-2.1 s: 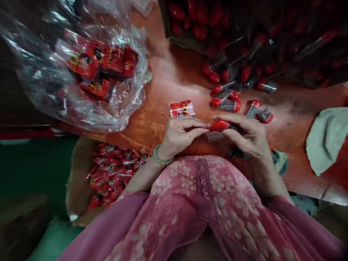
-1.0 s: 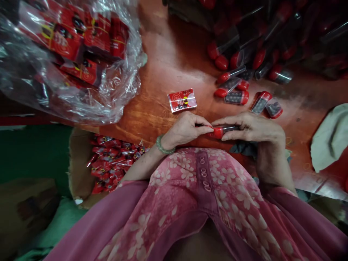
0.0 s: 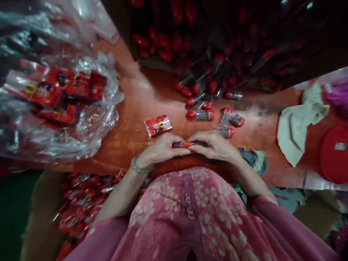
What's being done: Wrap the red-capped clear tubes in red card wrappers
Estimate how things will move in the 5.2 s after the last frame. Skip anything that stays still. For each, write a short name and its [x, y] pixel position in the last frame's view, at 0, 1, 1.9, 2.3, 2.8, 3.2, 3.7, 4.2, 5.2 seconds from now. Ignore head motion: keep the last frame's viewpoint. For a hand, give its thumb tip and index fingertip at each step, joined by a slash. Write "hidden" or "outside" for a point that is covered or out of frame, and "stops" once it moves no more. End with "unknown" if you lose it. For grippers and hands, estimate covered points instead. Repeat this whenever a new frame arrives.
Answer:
red-capped clear tube: [193, 145] [194, 129] [193, 121] [192, 122] [195, 123] [194, 121] [195, 120] [190, 123] [187, 122]
red card wrapper: [182, 145] [182, 118] [184, 107] [185, 106] [185, 106] [182, 104] [183, 103] [177, 105] [171, 105]
left hand: [191, 151]/[190, 151] [190, 129]/[189, 133] [190, 118]/[188, 129] [187, 117]/[190, 125] [191, 118]/[190, 118] [188, 117]/[190, 119] [192, 116]/[190, 113] [188, 116]/[193, 119] [184, 114]/[189, 115]
right hand: [189, 147]/[186, 147] [192, 128]/[191, 124] [198, 119]/[193, 115] [194, 124]/[194, 113] [191, 128]/[190, 121] [190, 125]/[189, 125] [188, 124]/[190, 120] [187, 131]/[189, 125] [184, 128]/[184, 123]

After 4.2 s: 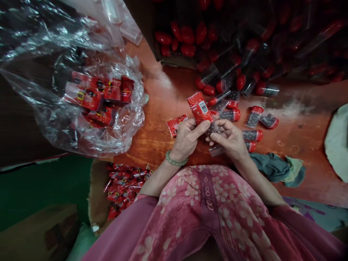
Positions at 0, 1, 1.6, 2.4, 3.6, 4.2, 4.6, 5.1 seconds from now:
red-capped clear tube: [213, 127] [210, 126] [210, 126] [209, 123] [212, 124] [209, 121] [208, 118] [208, 121]
red card wrapper: [200, 109] [193, 109] [190, 111] [196, 105] [193, 106] [196, 107] [199, 114] [199, 118]
left hand: [212, 122]/[216, 122] [208, 120]/[211, 119] [203, 117]/[207, 119] [202, 114]/[206, 124] [207, 115]/[207, 113] [207, 115]/[210, 120] [212, 122]/[213, 121] [210, 122]/[212, 125]
right hand: [208, 135]/[210, 128] [206, 133]/[205, 125] [203, 131]/[205, 123] [206, 128]/[206, 122] [202, 128]/[206, 121] [207, 128]/[206, 118] [209, 128]/[216, 117] [211, 131]/[217, 122]

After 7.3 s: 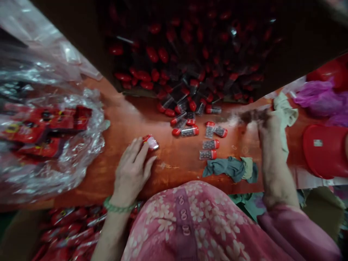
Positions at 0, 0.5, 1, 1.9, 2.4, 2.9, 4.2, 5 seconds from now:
red-capped clear tube: [220, 131] [220, 131] [215, 128] [183, 148] [178, 158] [182, 155] [174, 156] [158, 150]
red card wrapper: hidden [145, 143] [148, 143] [144, 148] [155, 161] [161, 164] [152, 158] [131, 145]
left hand: [155, 157]/[152, 140] [152, 150]/[154, 148] [151, 147]/[151, 148] [153, 152]/[149, 156] [160, 163]/[157, 165] [165, 167]/[163, 165] [147, 166]/[156, 154] [137, 150]/[152, 157]
right hand: [266, 102]/[258, 111] [226, 127]/[229, 120] [212, 134]/[213, 119] [181, 154]/[179, 146] [175, 162]/[169, 160] [181, 159]/[173, 154] [169, 160]/[171, 153] [154, 153]/[156, 145]

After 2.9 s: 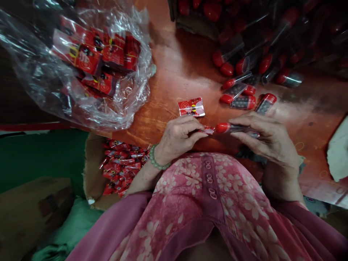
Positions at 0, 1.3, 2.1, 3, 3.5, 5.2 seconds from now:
red-capped clear tube: [235, 128] [222, 127] [207, 115] [195, 111] [191, 108] [103, 163]
red card wrapper: [206, 130] [200, 121] [183, 99] [168, 92] [165, 88] [105, 162]
left hand: [210, 135]/[207, 132] [198, 130]/[202, 118] [193, 107]/[199, 120] [182, 99]/[194, 102] [180, 95]/[191, 100] [121, 163]/[121, 151]
right hand: [233, 134]/[226, 125] [219, 130]/[219, 122] [205, 116]/[204, 108] [195, 119]/[197, 111] [195, 116]/[195, 107] [251, 138]/[256, 123]

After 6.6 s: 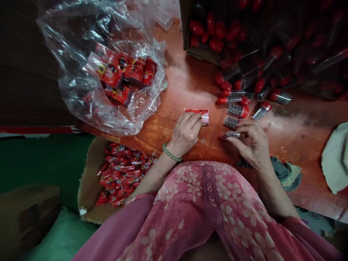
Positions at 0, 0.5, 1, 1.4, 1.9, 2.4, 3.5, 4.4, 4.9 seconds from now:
red-capped clear tube: [231, 136] [237, 127] [240, 124] [242, 124] [246, 117] [239, 118] [226, 125] [217, 129] [217, 133]
red card wrapper: [197, 116] [198, 117] [198, 116] [201, 118] [203, 116] [201, 119] [202, 127] [198, 135] [201, 140]
left hand: [199, 124]/[202, 122] [199, 124]/[203, 122] [198, 119]/[196, 125] [199, 120]/[199, 124] [200, 115]/[200, 118] [205, 122]/[201, 124] [206, 133]/[203, 132] [208, 140]/[204, 135] [212, 143]/[212, 146]
right hand: [228, 138]/[234, 135] [246, 126]/[245, 119] [246, 126]/[241, 121] [248, 125]/[242, 121] [251, 122]/[245, 115] [247, 121]/[245, 113] [232, 129]/[228, 121] [223, 131]/[216, 128] [219, 133]/[215, 131]

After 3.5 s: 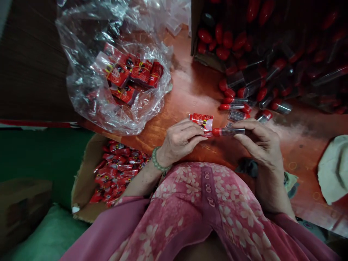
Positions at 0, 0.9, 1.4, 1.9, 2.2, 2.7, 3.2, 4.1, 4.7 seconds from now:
red-capped clear tube: [228, 132] [219, 136] [218, 139] [219, 144] [221, 144] [223, 141] [216, 148] [214, 153] [217, 153]
red card wrapper: [204, 132] [200, 139] [202, 144] [203, 147] [203, 155] [201, 145] [199, 148] [200, 147] [202, 147]
left hand: [208, 138]/[205, 137] [209, 145]/[205, 139] [213, 148]/[212, 151] [212, 151]/[214, 143] [208, 154]/[206, 156] [205, 147]/[203, 142] [204, 147]/[202, 147] [201, 142]/[194, 153] [208, 150]/[203, 151]
right hand: [234, 136]/[231, 128] [225, 137]/[218, 133] [220, 139]/[216, 136] [221, 143]/[218, 141] [225, 143]/[224, 139] [229, 142]/[229, 135] [220, 150]/[217, 143] [202, 145]/[202, 143] [204, 145]/[204, 147]

